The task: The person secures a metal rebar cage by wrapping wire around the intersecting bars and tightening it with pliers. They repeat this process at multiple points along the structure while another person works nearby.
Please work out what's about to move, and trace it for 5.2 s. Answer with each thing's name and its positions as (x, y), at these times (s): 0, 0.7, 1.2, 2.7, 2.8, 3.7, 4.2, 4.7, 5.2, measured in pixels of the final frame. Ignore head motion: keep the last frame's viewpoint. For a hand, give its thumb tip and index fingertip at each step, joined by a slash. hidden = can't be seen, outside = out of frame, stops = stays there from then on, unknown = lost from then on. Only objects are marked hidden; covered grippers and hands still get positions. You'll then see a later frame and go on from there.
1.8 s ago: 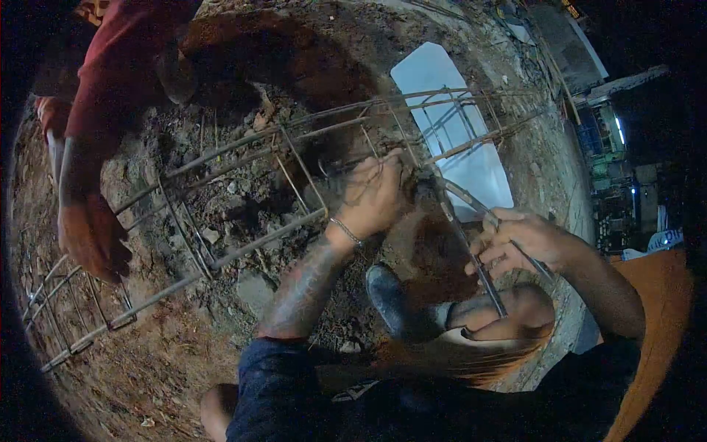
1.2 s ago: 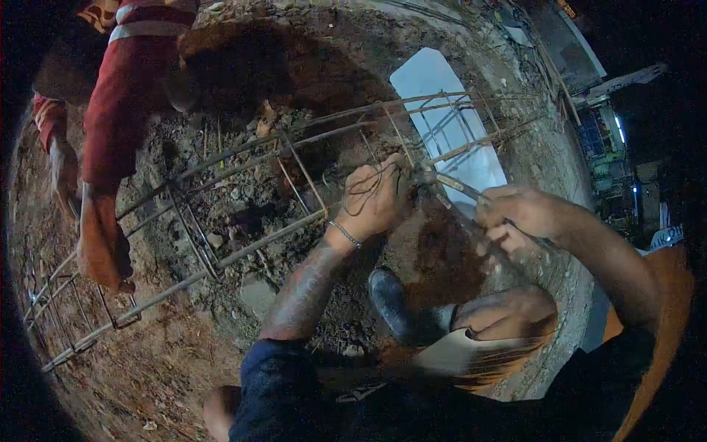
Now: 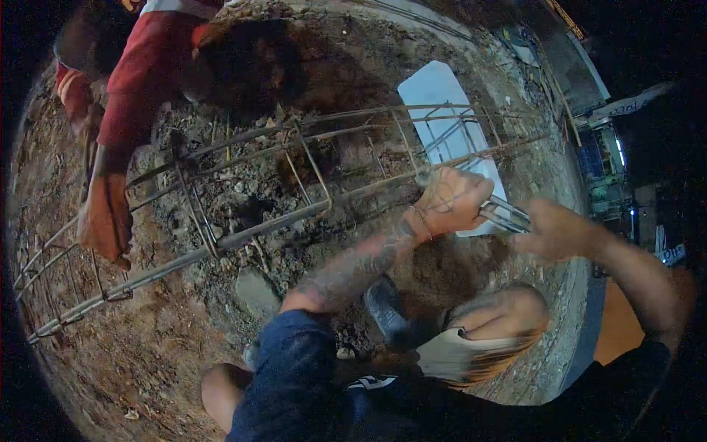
long-handled metal pliers: (486, 207) (485, 190) (475, 223) (465, 228) (469, 222) (459, 242) (410, 271) (407, 256) (440, 216)
thin tie wire: (444, 194) (468, 176) (455, 208) (457, 223) (456, 224) (454, 232) (412, 225) (379, 220) (431, 224)
left hand: (490, 208)/(477, 196) (486, 186)/(483, 178) (478, 225)/(483, 214) (473, 236)/(478, 226) (466, 237)/(475, 223) (468, 256)/(478, 242) (429, 221)/(443, 234) (385, 236)/(380, 218) (439, 233)/(427, 215)
right hand: (513, 252)/(518, 244) (513, 197)/(511, 184) (493, 253)/(491, 265) (486, 261)/(497, 258) (494, 252)/(508, 247) (469, 278)/(484, 255) (468, 284)/(467, 292) (455, 269)/(445, 252) (474, 211)/(470, 187)

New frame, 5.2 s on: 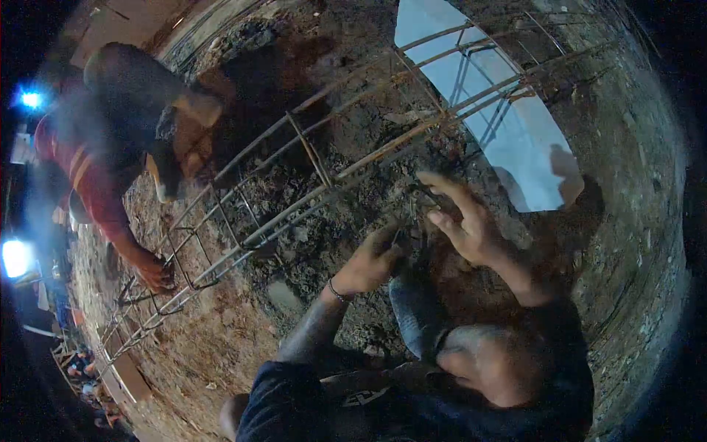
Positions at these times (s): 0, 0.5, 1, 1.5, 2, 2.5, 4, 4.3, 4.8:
long-handled metal pliers: (444, 207) (415, 227) stops
thin tie wire: (398, 232) hidden hidden hidden hidden (305, 136) (347, 135) (355, 134) (292, 125)
left hand: (403, 247)/(399, 218) (382, 298)/(365, 271) (297, 156)/(268, 112) (327, 118)/(323, 98) (291, 124)/(288, 115) (254, 120)/(258, 120) (275, 123)/(272, 109) (275, 126)/(275, 110) (283, 137)/(275, 119)
right hand: (433, 218)/(429, 175) (434, 88)/(410, 110) (344, 95)/(345, 117) (354, 95)/(355, 103) (319, 113)/(328, 99) (351, 143)/(358, 148) (294, 128)/(309, 127) (292, 126)/(304, 133) (277, 110)/(307, 138)

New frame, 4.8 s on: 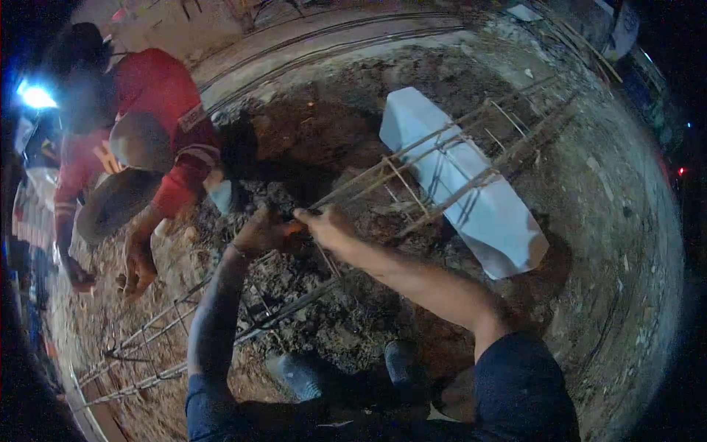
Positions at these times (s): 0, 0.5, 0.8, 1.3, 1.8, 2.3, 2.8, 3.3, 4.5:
long-handled metal pliers: (405, 306) (405, 306) (405, 306) (405, 306) (405, 306) (405, 306) (405, 306) (405, 306) (436, 306)
thin tie wire: (304, 222) (316, 214) (318, 214) (300, 210) (308, 221) (307, 177) (278, 186) (285, 178) (293, 194)
left hand: (296, 232)/(288, 215) (288, 225)/(297, 211) (287, 221)/(297, 212) (290, 213)/(285, 210) (290, 214)/(291, 210) (285, 224)/(283, 209) (287, 210)/(282, 205) (295, 209)/(294, 211) (278, 204)/(272, 204)
right hand: (293, 209)/(316, 234) (314, 217)/(318, 224) (328, 219)/(323, 216) (304, 204)/(322, 217) (316, 221)/(311, 219) (290, 179)/(288, 178) (271, 179)/(275, 181) (377, 205)/(383, 194) (452, 324)/(456, 310)

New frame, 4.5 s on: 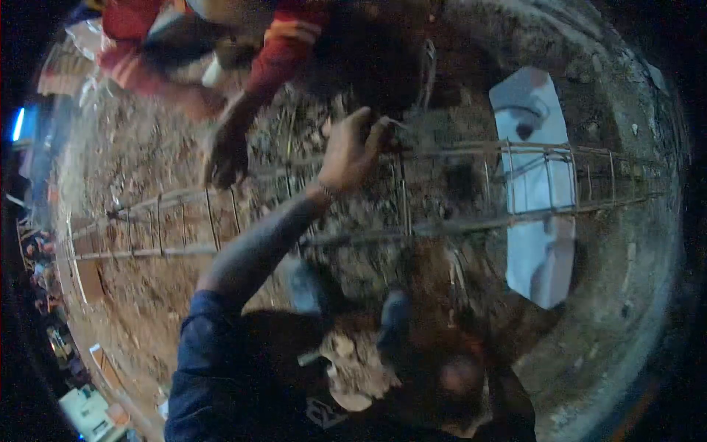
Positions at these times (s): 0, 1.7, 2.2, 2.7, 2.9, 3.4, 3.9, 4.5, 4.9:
long-handled metal pliers: (458, 285) hidden (406, 107) (403, 89) (411, 64) (424, 61) (429, 70) (429, 84) (425, 78)
thin tie wire: (402, 122) hidden hidden hidden hidden hidden hidden (419, 97) (424, 102)

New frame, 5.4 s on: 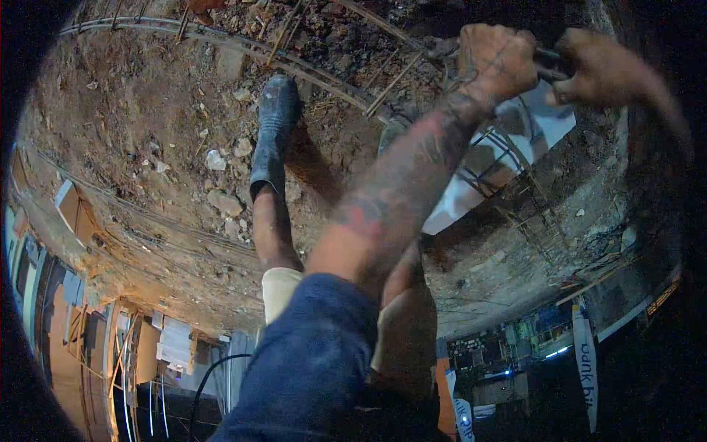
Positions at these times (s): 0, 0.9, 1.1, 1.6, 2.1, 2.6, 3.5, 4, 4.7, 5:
long-handled metal pliers: (510, 59) (502, 88) (497, 131) (287, 203) (173, 222) (175, 165) (116, 50) (116, 54) (115, 60) (115, 60)
left hand: (527, 61)/(520, 49) (515, 96)/(508, 79) (444, 97)/(449, 66) (183, 194)/(186, 172) (54, 193)/(55, 188) unknown
right hand: (566, 84)/(574, 70) (552, 119)/(553, 97) (513, 181)/(524, 152) (249, 270)/(268, 259) (122, 277)/(136, 262) (102, 190)/(114, 193) (64, 60)/(71, 51) unknown

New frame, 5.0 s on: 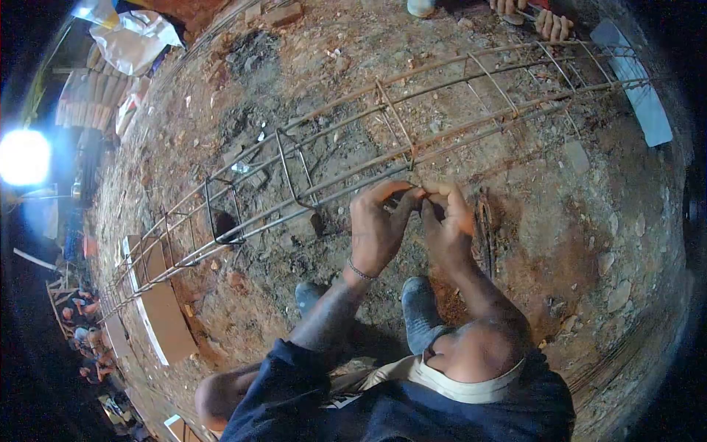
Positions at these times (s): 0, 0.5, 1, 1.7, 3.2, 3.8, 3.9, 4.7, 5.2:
thin tie wire: (421, 192) (412, 204) (435, 210) (417, 155) (412, 154) (410, 170) (419, 139) (405, 154) (395, 180)
left hand: (416, 194)/(409, 188) (403, 189)/(402, 196) (423, 196)/(413, 189) (413, 145)/(416, 134) (401, 138)/(401, 137) (420, 170)/(415, 156) (423, 155)/(412, 149) (395, 140)/(391, 144) (394, 183)/(398, 173)
right hand: (423, 198)/(425, 187) (422, 219)/(414, 214) (453, 215)/(443, 212) (424, 163)/(419, 155) (425, 174)/(425, 163) (439, 137)/(442, 135) (431, 127)/(433, 121) (421, 158)/(426, 149) (429, 160)/(440, 150)

